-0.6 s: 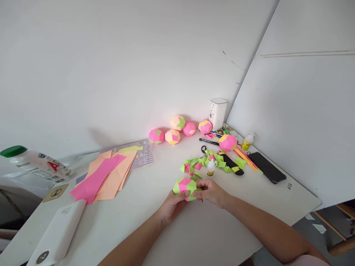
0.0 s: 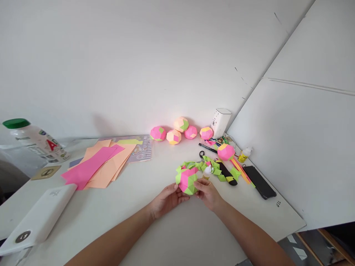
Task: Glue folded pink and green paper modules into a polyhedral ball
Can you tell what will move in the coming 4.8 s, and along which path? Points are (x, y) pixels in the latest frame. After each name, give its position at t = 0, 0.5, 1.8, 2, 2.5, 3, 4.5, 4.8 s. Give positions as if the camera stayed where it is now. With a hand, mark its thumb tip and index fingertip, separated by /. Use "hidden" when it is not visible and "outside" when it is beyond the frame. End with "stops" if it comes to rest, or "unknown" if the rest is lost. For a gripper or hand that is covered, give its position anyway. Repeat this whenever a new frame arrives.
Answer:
partly built pink and green paper ball: (188, 181) (186, 184) (187, 193) (186, 195) (182, 184) (182, 184) (184, 201) (183, 201)
left hand: (180, 184)/(189, 183) (180, 183)/(189, 183) (183, 187)/(187, 183) (182, 191)/(188, 186) (178, 184)/(184, 180) (181, 187)/(187, 183) (182, 199)/(180, 191) (180, 199)/(177, 191)
right hand: (194, 182)/(196, 186) (193, 180)/(195, 186) (190, 179)/(189, 186) (192, 173)/(188, 182) (190, 183)/(190, 182) (190, 183)/(190, 184) (185, 198)/(188, 195) (187, 194)/(184, 196)

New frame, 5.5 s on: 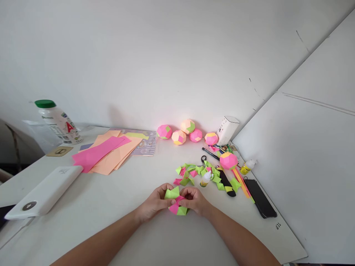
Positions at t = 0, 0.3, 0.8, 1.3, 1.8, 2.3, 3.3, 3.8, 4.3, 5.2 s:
small glue bottle with yellow label: (206, 179) (206, 179) (206, 179) (206, 179) (206, 179) (206, 179) (206, 179) (206, 179) (206, 179) (198, 186)
folded pink paper module: (178, 182) (178, 182) (178, 182) (178, 182) (177, 182) (178, 191) (184, 194) (183, 192) (180, 193) (180, 191)
left hand: (176, 201)/(174, 191) (177, 202)/(176, 179) (179, 200)/(177, 196) (177, 201)/(173, 201) (174, 196)/(174, 200) (172, 197)/(170, 201) (172, 196)/(173, 201) (174, 200)/(180, 199) (173, 194)/(177, 197) (173, 194)/(180, 191)
right hand: (179, 203)/(182, 200) (179, 202)/(183, 203) (181, 202)/(183, 205) (190, 184)/(183, 191) (179, 190)/(174, 187) (180, 197)/(177, 195) (182, 194)/(179, 192) (187, 189)/(183, 189) (199, 185)/(206, 195) (196, 189)/(199, 180)

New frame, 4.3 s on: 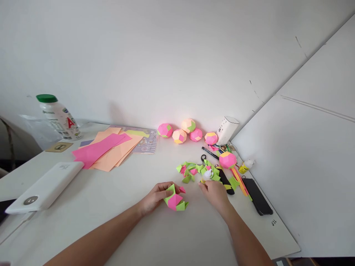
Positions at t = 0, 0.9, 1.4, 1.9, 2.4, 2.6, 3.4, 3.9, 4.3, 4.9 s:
small glue bottle with yellow label: (207, 177) (198, 183) (198, 185) stops
right hand: (199, 183)/(205, 193) (197, 187)/(200, 179) (198, 184)/(201, 181) stops

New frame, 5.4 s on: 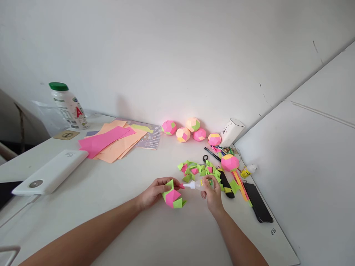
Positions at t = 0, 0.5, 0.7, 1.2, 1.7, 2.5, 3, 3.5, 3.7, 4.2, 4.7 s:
folded pink paper module: (181, 186) (181, 184) (181, 185) (181, 185) (179, 179) (179, 181) stops
left hand: (173, 188)/(180, 187) (172, 186)/(180, 184) (171, 186)/(179, 185) (172, 185)/(179, 184) (172, 184)/(173, 186) (171, 184)/(170, 187) stops
right hand: (203, 179)/(204, 181) (203, 176)/(203, 181) (203, 176)/(203, 181) (203, 176)/(201, 182) (196, 184)/(194, 177) (196, 189)/(194, 179) (195, 191)/(193, 181) (196, 186)/(195, 177) (198, 185)/(196, 179) stops

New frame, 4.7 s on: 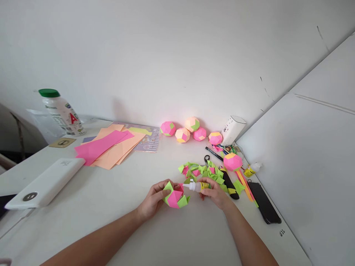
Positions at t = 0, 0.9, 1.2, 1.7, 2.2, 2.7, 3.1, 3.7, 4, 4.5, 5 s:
partly built pink and green paper ball: (176, 197) (176, 198) (176, 204) (177, 206) (177, 205) (176, 210) (178, 212) (187, 188) (178, 194) (176, 197) (178, 200)
small glue bottle with yellow label: (199, 187) (201, 178) (203, 179) (207, 181) stops
folded pink paper module: (180, 187) (180, 189) (184, 195) (185, 199) (184, 198) (186, 200) (194, 197) (195, 200) (186, 212) (192, 204) (192, 205)
left hand: (172, 190)/(172, 193) (172, 191)/(172, 195) (172, 194)/(172, 198) (173, 196)/(174, 199) (172, 196)/(176, 197) (174, 199)/(176, 202) (176, 204)/(178, 206) (178, 195)/(187, 188) (178, 197)/(183, 190) (173, 200)/(179, 195) (174, 203)/(181, 197)
right hand: (201, 191)/(198, 183) (202, 184)/(203, 177) (199, 185)/(204, 173) (200, 185)/(208, 169) (215, 186)/(216, 185) (184, 207)/(189, 205) (196, 197)/(195, 199) (196, 204)/(198, 206) (188, 217)/(190, 219) (194, 206)/(197, 204) (193, 205)/(194, 207)

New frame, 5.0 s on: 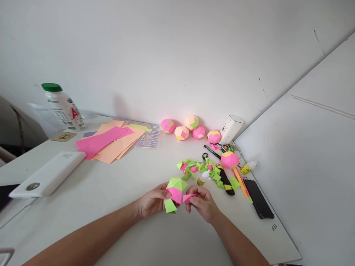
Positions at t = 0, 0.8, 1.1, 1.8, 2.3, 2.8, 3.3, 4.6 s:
partly built pink and green paper ball: (175, 193) (176, 194) (176, 194) (177, 194) (178, 196) (178, 196) (178, 197) (187, 188)
left hand: (172, 196)/(178, 191) (172, 199)/(181, 191) (172, 198)/(181, 191) (173, 199)/(181, 191) (174, 200)/(183, 195) (175, 200)/(186, 193) (176, 200)/(187, 194) (180, 194)/(185, 204)

